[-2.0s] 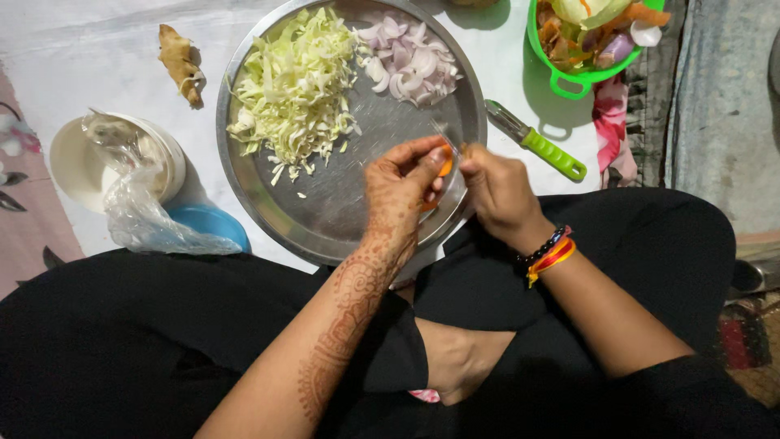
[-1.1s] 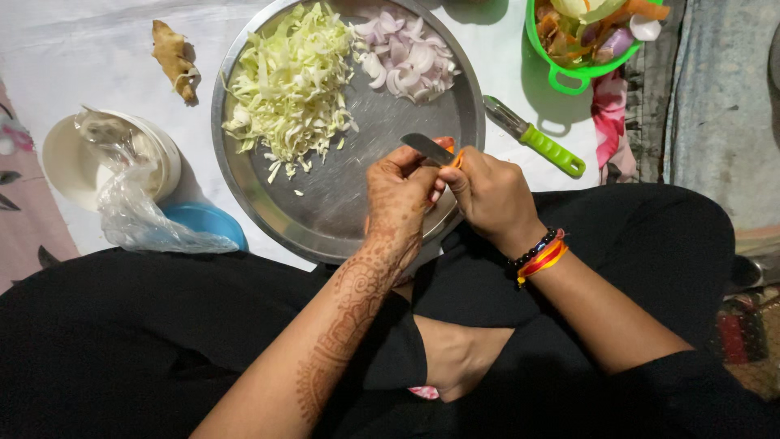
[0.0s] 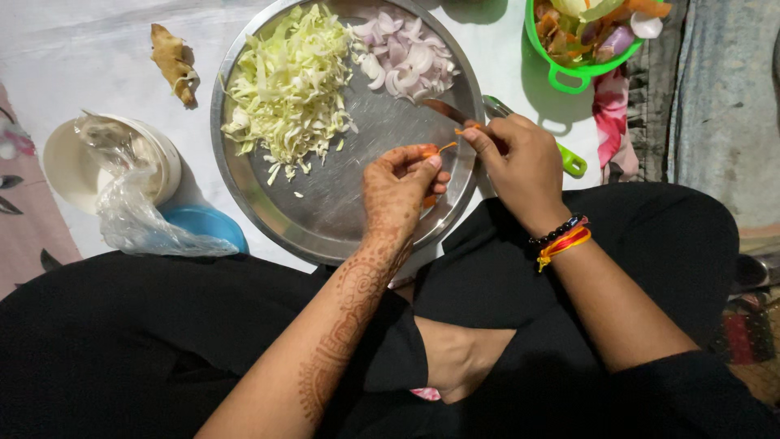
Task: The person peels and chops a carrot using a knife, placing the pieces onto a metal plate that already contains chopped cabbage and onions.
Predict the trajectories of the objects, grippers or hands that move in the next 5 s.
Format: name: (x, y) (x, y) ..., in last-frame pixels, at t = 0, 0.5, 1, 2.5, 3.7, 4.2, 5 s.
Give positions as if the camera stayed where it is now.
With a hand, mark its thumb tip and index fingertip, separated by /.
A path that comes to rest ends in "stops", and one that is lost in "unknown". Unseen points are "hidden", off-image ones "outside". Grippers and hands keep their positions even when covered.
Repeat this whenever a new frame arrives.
red-handled knife: (466, 122) (468, 131) (453, 143) (441, 148) (439, 144) (441, 147) (451, 144)
thin carrot slice: (431, 151) (443, 157) (445, 156) (446, 154) (447, 151) (446, 159) (448, 152)
right hand: (466, 133)/(484, 142) (472, 137)/(479, 151) (449, 163)/(471, 165) (452, 156)/(455, 167) (456, 155)/(451, 168) (456, 160)/(453, 175) (460, 154)/(461, 165)

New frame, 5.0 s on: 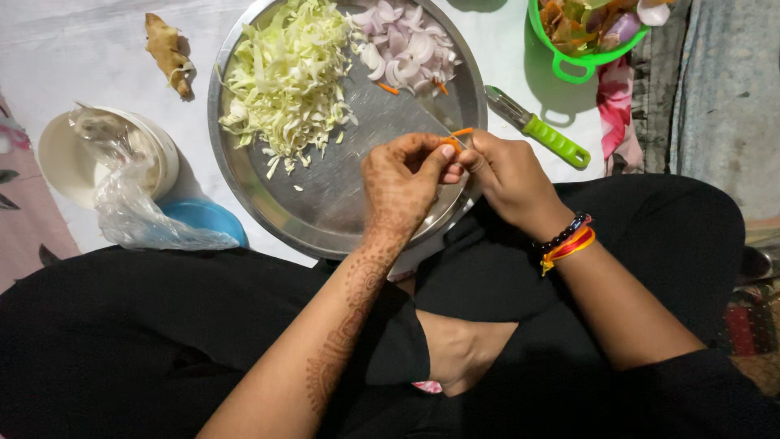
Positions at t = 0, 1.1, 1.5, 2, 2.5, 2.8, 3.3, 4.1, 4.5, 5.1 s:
thin carrot slice: (450, 144) hidden hidden (452, 144) (465, 137) (451, 140) (452, 144) (452, 149) (452, 151) (450, 157)
left hand: (447, 147)/(451, 145) (456, 141)/(451, 146) (458, 143)/(457, 148) (450, 148)/(456, 153) (457, 149)/(465, 151) (456, 147)/(459, 144) (449, 145)/(456, 148) (457, 156)/(456, 151) (453, 159)/(454, 153) (452, 162)/(452, 153)
right hand: (463, 147)/(463, 158) (457, 147)/(473, 147) (472, 144)/(456, 156) (458, 151)/(476, 154) (467, 146)/(481, 156) (461, 149)/(478, 149) (457, 154)/(479, 157) (463, 152)/(482, 158) (462, 154)/(479, 162) (457, 154)/(466, 169)

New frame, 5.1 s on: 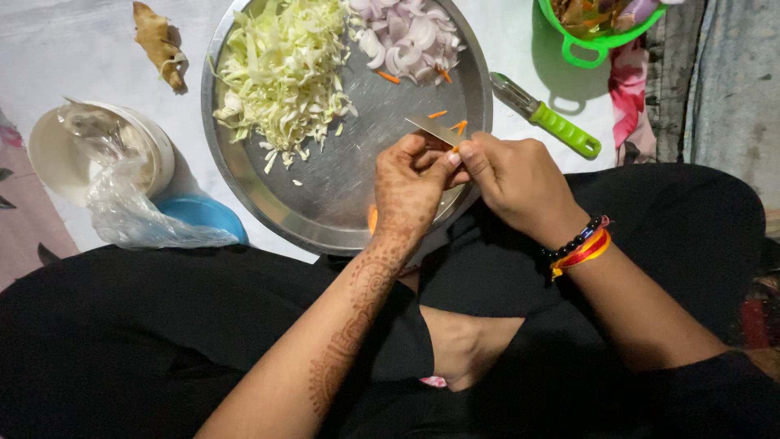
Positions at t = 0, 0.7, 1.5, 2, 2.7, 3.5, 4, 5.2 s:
red-handled knife: (448, 137) hidden hidden (493, 105) (478, 65) (530, 87) (499, 122) (496, 125)
thin carrot slice: (455, 149) (458, 135) (454, 132) (454, 132) (454, 132) (454, 132) (454, 132) hidden
thick carrot chunk: hidden hidden (429, 192) (429, 192) (429, 192) hidden hidden (482, 146)
left hand: (457, 153)/(457, 145) (448, 153)/(453, 135) (389, 149)/(382, 75) (400, 157)/(402, 92) (408, 142)/(406, 127) (427, 176)/(429, 163) (427, 177)/(429, 161) (474, 146)/(474, 128)
right hand: (462, 146)/(471, 161) (468, 128)/(464, 142) (466, 115)/(491, 153) (463, 114)/(483, 97) (448, 81)/(486, 39) (496, 131)/(521, 106) (497, 149)/(502, 156) (473, 166)/(512, 151)

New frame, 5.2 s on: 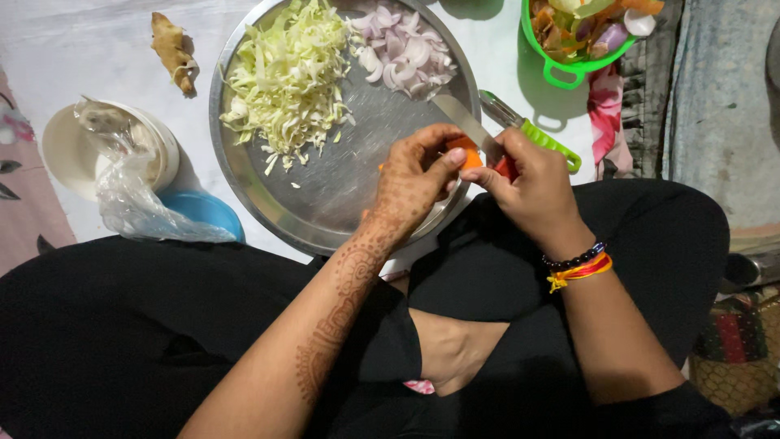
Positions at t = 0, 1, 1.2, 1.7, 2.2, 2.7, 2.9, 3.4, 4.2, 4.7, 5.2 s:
red-handled knife: (481, 138) (468, 138) (465, 138) (465, 137) (443, 137) (422, 137) (413, 132) (427, 131) (439, 149) (452, 139) (505, 152)
thick carrot chunk: (466, 154) (461, 154) (460, 155) (459, 155) (459, 158) (450, 156) (454, 159) (452, 161) (454, 168) (457, 160) (439, 155)
left hand: (461, 157)/(463, 141) (458, 155)/(455, 146) (457, 155)/(453, 149) (456, 156)/(451, 149) (453, 155)/(455, 156) (444, 150)/(449, 161) (443, 149)/(445, 163) (434, 149)/(451, 130) (454, 172)/(461, 165) (461, 169)/(463, 164) (434, 137)/(452, 145)
right hand: (460, 175)/(497, 162) (452, 173)/(486, 160) (451, 175)/(484, 159) (451, 176)/(480, 162) (448, 174)/(471, 167) (441, 174)/(466, 178) (441, 170)/(465, 179) (445, 170)/(449, 183) (462, 174)/(458, 215) (480, 163)/(475, 208) (494, 150)/(485, 172)

